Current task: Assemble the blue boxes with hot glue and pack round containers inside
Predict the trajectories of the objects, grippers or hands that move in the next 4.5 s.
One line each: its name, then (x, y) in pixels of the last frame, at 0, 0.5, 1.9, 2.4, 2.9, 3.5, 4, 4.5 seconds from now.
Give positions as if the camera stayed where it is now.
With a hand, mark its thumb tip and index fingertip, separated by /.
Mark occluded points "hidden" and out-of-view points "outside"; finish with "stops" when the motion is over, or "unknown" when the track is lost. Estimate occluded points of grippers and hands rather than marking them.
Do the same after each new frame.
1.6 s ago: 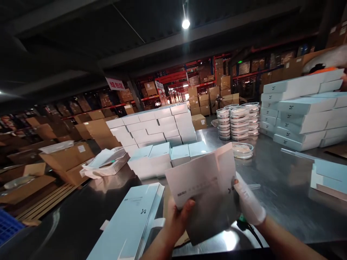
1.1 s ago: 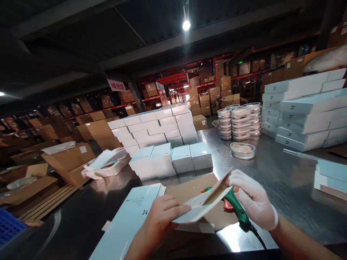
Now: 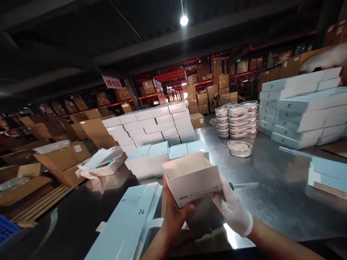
light blue box: (192, 184) (195, 189) (195, 200) (190, 203) (200, 200) (198, 198) (193, 180) (190, 170)
green hot glue gun: (230, 187) hidden (210, 189) (220, 190) (226, 199) stops
round clear container: (239, 149) (239, 149) (239, 149) (239, 149) (239, 149) (239, 149) (239, 149) (251, 163)
right hand: (214, 193)/(209, 169) (205, 175)/(203, 168) (206, 199)/(214, 203) (216, 178)/(219, 189) (207, 177)/(201, 168) (210, 188)/(205, 186) (219, 154)/(220, 148) (251, 158)/(256, 164)

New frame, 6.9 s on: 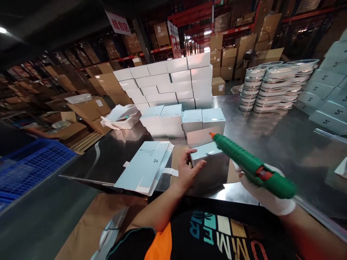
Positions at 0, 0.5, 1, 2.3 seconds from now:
light blue box: (209, 163) (211, 164) (207, 163) (212, 152)
green hot glue gun: hidden (249, 151) (234, 165) (234, 165)
left hand: (204, 160)/(196, 152) (207, 163)/(198, 153) (198, 158)/(191, 150) (191, 170)/(181, 148)

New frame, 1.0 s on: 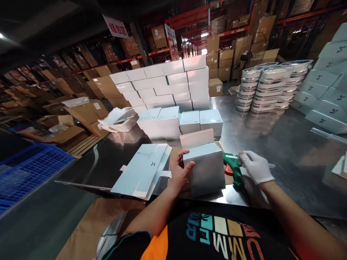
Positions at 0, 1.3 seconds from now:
light blue box: (204, 166) (209, 154)
left hand: (194, 161)/(188, 153) (188, 174)/(177, 150)

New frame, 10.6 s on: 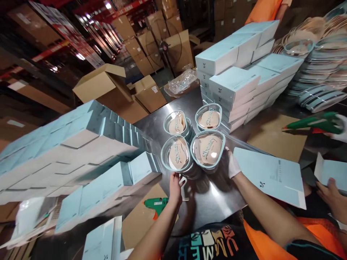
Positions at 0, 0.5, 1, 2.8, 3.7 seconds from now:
green hot glue gun: (157, 206) (157, 206) (157, 206) (160, 203) (164, 201)
left hand: (175, 171)/(179, 171) (163, 247)/(169, 231) (158, 241)/(167, 230) (161, 231)/(161, 213) (158, 230)/(160, 222)

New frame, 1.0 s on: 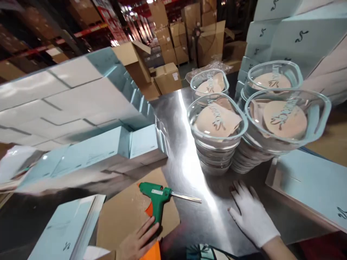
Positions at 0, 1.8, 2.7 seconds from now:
green hot glue gun: (156, 197) (159, 197) (165, 195)
left hand: (143, 251)/(159, 239) (151, 238)/(157, 211) (147, 235)/(152, 223)
right hand: (230, 207)/(226, 190) (161, 205)/(169, 184) unknown

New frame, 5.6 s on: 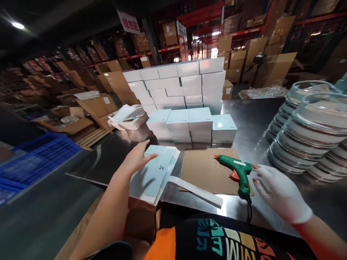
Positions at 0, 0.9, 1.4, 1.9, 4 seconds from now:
green hot glue gun: (237, 169) (237, 167) (250, 170) (250, 170) hidden
light blue box: (153, 172) (154, 170) (199, 166) (233, 178) (237, 168)
left hand: (155, 156)/(150, 144) (141, 162)/(137, 162) (178, 165)/(180, 163) (225, 182)/(195, 148) (231, 176)/(220, 162)
right hand: (254, 178)/(251, 170) (242, 176)/(238, 176) (229, 168)/(215, 154) (251, 180)/(233, 150) unknown

